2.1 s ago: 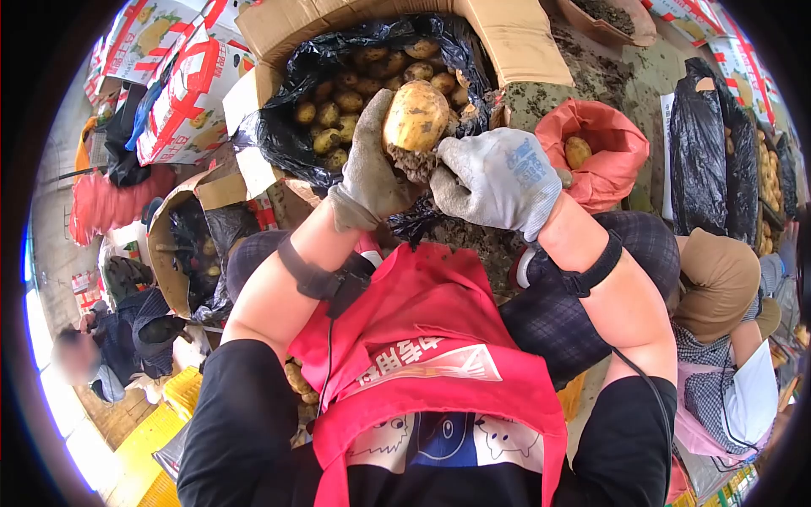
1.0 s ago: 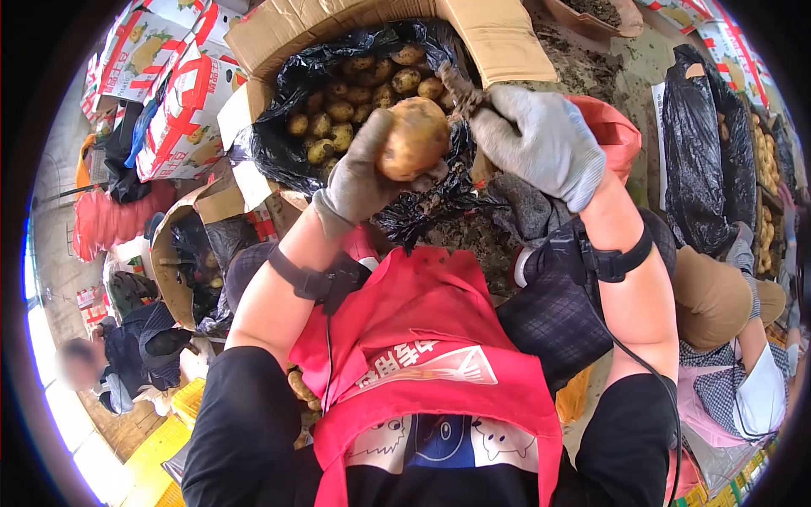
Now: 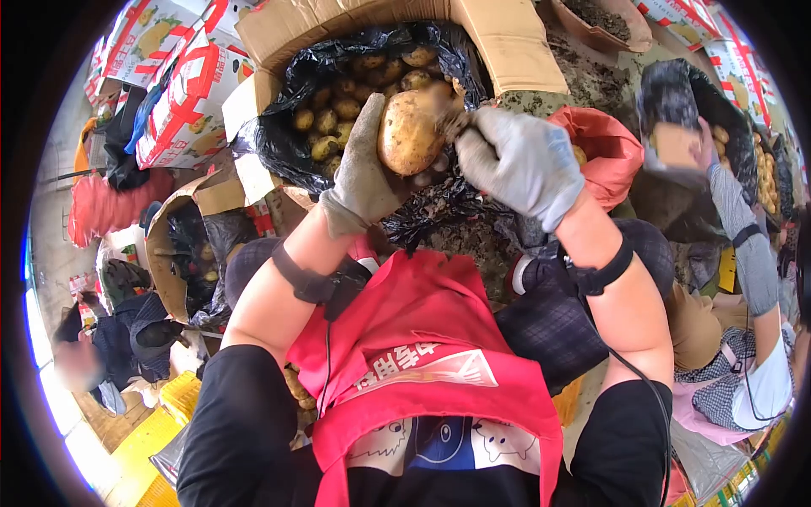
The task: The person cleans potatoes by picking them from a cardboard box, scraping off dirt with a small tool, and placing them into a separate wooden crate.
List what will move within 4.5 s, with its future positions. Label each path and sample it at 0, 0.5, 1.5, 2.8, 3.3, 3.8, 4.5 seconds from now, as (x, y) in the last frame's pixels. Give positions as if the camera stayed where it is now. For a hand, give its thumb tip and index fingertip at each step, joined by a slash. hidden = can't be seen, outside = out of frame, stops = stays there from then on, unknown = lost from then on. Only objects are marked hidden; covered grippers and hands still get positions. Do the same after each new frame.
round yellow-brown potato: (412, 131) (413, 132) (401, 132) (259, 373) hidden hidden hidden
small mud-caked scraping tool: (454, 123) (438, 154) (425, 171) (541, 99) (549, 83) (548, 72) (534, 70)
left hand: (374, 96)/(433, 102) (378, 99)/(428, 103) (371, 115)/(414, 109) (263, 374)/(261, 373) (315, 114)/(322, 97) (420, 139)/(446, 116) (404, 128)/(423, 98)
right hand: (459, 141)/(479, 145) (442, 170)/(463, 167) (428, 185)/(444, 176) (527, 121)/(532, 130) (538, 103)/(531, 108) (525, 110)/(526, 88) (517, 102)/(533, 107)

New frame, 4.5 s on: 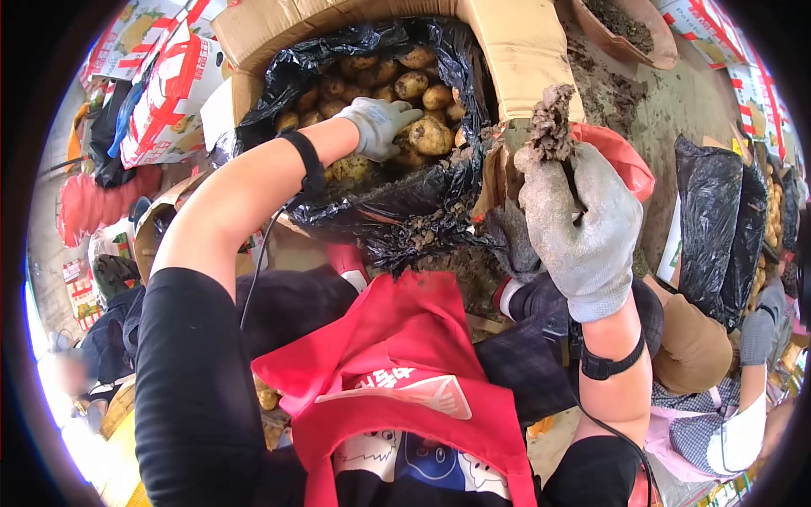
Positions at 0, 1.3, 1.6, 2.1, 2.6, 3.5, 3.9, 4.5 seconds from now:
large oval yellow potato: (430, 136) (403, 214) (400, 198) (394, 175) (407, 195) (411, 195) (417, 213) (412, 206)
small mud-caked scraping tool: (555, 132) (431, 233) (420, 231) (424, 204) (462, 189) (469, 186) (485, 182) (463, 205)
left hand: (393, 147)/(418, 110) (364, 183)/(425, 175) (356, 165)/(424, 158) (345, 149)/(417, 145) (355, 161)/(426, 158) (369, 179)/(429, 151) (398, 237)/(413, 153) (362, 169)/(430, 169)
right hand: (526, 174)/(545, 184) (434, 261)/(460, 248) (424, 257)/(452, 249) (425, 235)/(456, 230) (461, 219)/(478, 218) (468, 221)/(491, 220) (491, 214)/(498, 223) (469, 240)/(485, 237)

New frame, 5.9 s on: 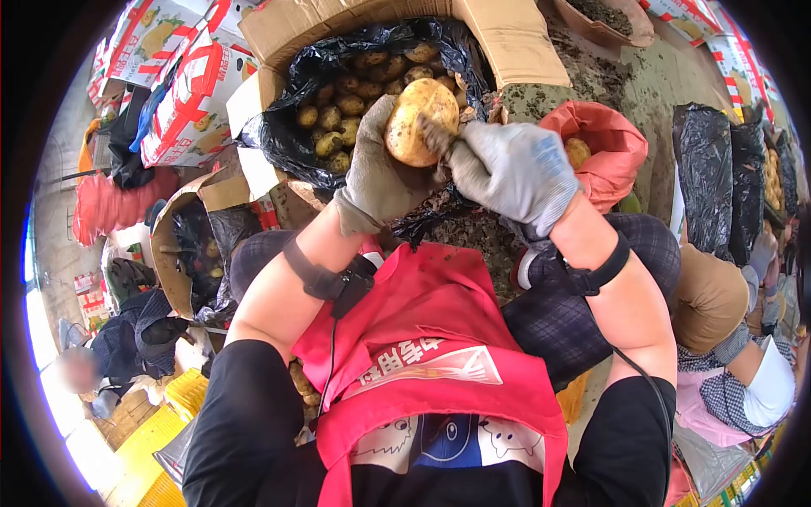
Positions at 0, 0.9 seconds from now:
small mud-caked scraping tool: (441, 141) (474, 99)
right hand: (452, 154)/(475, 153) (474, 124)/(490, 132)

